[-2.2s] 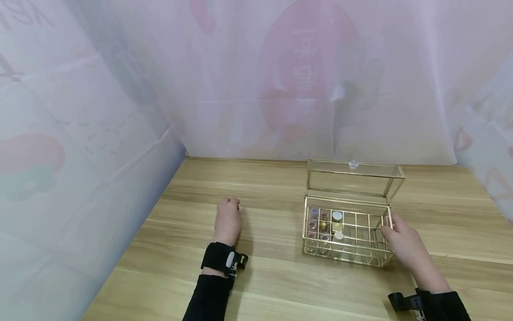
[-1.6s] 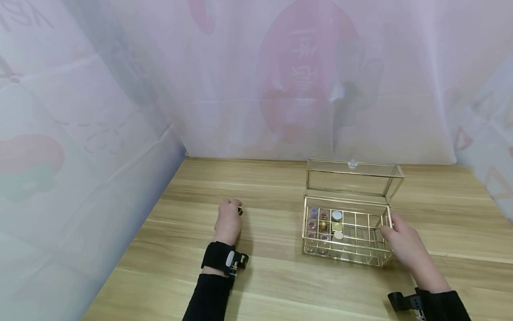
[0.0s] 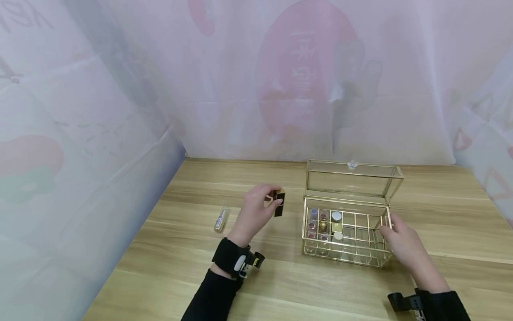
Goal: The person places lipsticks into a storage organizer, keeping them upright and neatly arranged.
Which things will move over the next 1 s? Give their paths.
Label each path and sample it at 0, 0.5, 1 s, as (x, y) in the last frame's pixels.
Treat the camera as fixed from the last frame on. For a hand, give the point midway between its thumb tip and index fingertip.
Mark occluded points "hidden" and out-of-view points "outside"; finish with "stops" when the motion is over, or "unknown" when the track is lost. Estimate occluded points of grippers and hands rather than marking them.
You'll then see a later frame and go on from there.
black and gold square lipstick: (279, 203) (294, 204) hidden
left hand: (275, 195) (289, 195) unknown

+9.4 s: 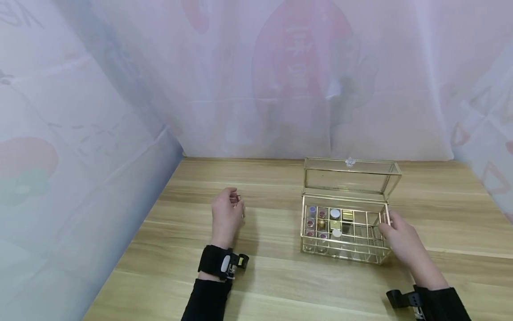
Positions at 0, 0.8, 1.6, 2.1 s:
clear and silver lipstick: (239, 204) (266, 202) (296, 198) hidden
left hand: (234, 196) (261, 192) (291, 190) unknown

